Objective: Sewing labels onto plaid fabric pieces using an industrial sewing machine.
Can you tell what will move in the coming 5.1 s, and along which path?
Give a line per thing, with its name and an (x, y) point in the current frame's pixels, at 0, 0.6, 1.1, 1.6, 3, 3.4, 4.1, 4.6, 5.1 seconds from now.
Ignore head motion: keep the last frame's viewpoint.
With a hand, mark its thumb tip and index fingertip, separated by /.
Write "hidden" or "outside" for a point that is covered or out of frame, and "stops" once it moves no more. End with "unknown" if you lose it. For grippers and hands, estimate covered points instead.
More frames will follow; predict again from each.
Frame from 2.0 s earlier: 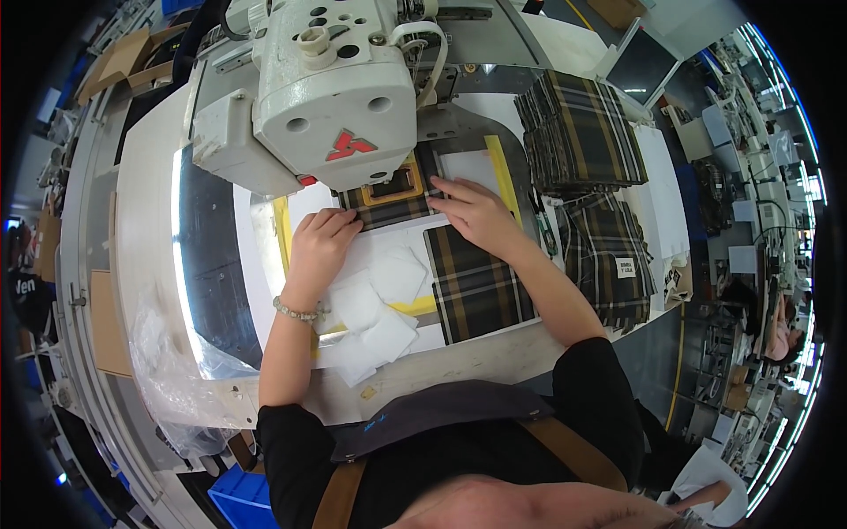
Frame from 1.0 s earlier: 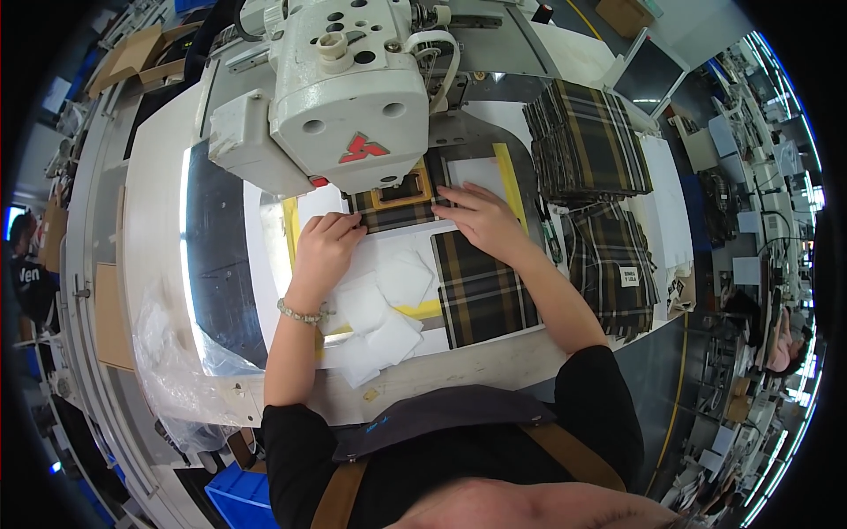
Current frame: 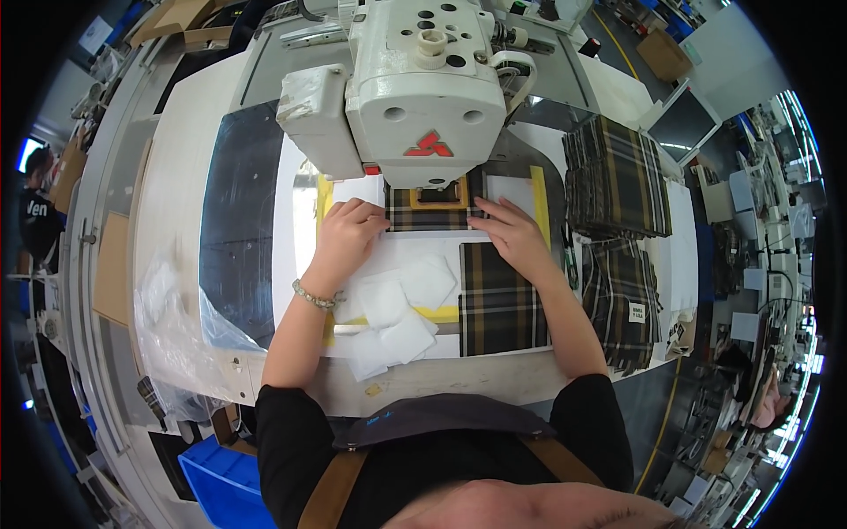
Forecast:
left hand: (372, 229)/(382, 226) (376, 233)/(385, 231) (373, 232)/(382, 231) (375, 232)/(381, 231) (372, 231)/(388, 224) (372, 230)/(387, 225) (374, 226)/(387, 221) (376, 226)/(387, 221) (361, 242)/(374, 232)
right hand: (487, 231)/(473, 221) (488, 229)/(473, 218) (498, 226)/(485, 218) (496, 231)/(492, 231) (495, 231)/(488, 231) (495, 230)/(487, 231) (492, 230)/(485, 227) (501, 245)/(493, 235) (621, 240)/(621, 230)

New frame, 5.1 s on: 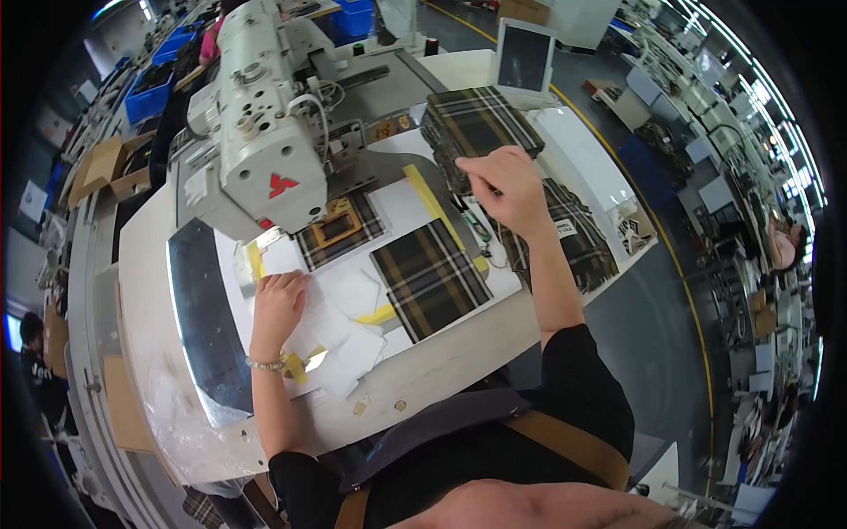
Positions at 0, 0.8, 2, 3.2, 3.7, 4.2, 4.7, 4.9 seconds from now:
bunch of white printed labels: (630, 229) (623, 226) (646, 210) (449, 226) (457, 223) stops
single white printed label: hidden hidden hidden hidden (416, 239) (376, 265) (336, 246) (330, 249)
left hand: (301, 292)/(307, 280) (285, 290)/(292, 276) (293, 290)/(299, 285) (316, 278)/(322, 270) (356, 282)/(369, 269) (358, 276)/(368, 261) (331, 252)/(326, 251) (328, 255)/(322, 253)
right hand: (484, 173)/(475, 164) (619, 245)/(627, 223) (642, 215)/(648, 204) (444, 218)/(456, 213) (408, 221)/(385, 240) (366, 247)/(336, 258) (369, 209)/(343, 225) (352, 235)/(347, 233)

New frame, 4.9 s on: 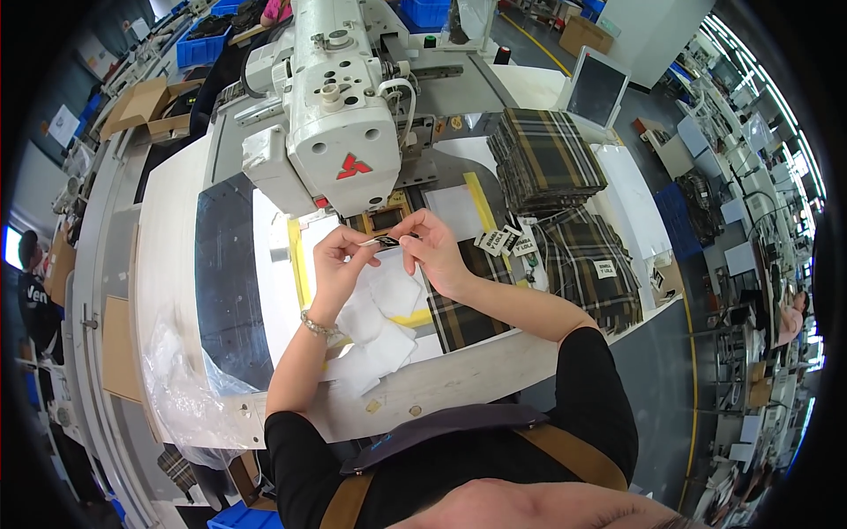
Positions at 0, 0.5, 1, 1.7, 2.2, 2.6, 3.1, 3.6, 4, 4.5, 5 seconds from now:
single white printed label: (379, 241) (385, 240) (388, 229) (390, 234) (387, 224) stops
left hand: (373, 247)/(367, 243) (374, 257)/(370, 246) (377, 259)/(378, 244) (382, 265)/(388, 251) (391, 275)/(400, 257) (385, 271)/(390, 248) (386, 271)/(389, 245) (391, 270)/(389, 240) (395, 268)/(388, 241) (396, 271)/(389, 242) (401, 261)/(389, 230)

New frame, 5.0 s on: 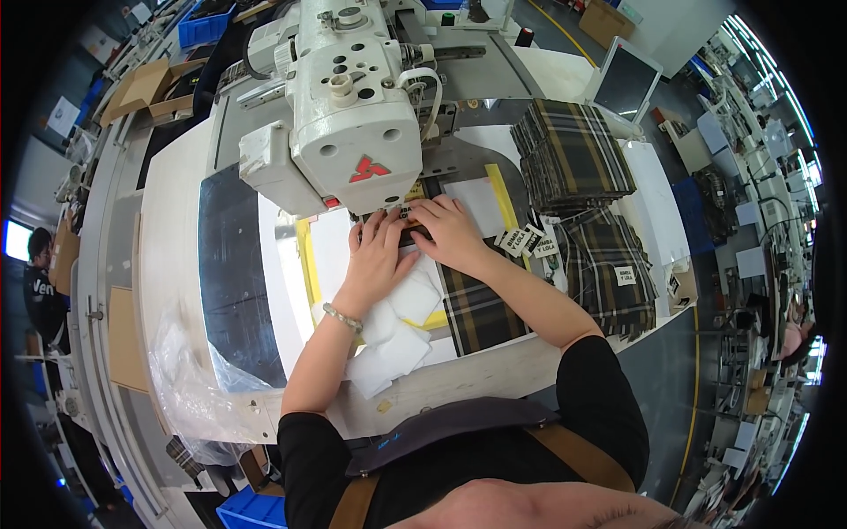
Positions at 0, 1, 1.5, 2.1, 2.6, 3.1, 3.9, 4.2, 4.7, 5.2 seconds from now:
left hand: (416, 255)/(404, 223) (409, 255)/(402, 225) (394, 255)/(374, 212) stops
right hand: (417, 236)/(414, 217) (416, 233)/(413, 217) (408, 237)/(394, 219) (408, 237)/(394, 221) (408, 236)/(393, 220) (400, 241)/(391, 209) (403, 243)/(396, 216) (402, 243)/(395, 220) (406, 236)/(400, 223) (411, 234)/(401, 220)

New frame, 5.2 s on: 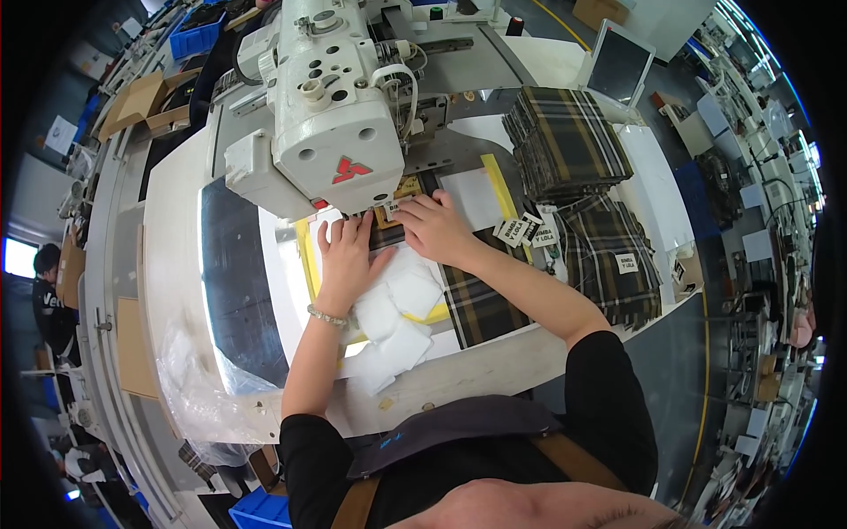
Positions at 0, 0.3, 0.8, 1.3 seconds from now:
left hand: (391, 251)/(367, 214) (391, 250)/(367, 215) (384, 247)/(366, 215) (379, 234)/(360, 208)

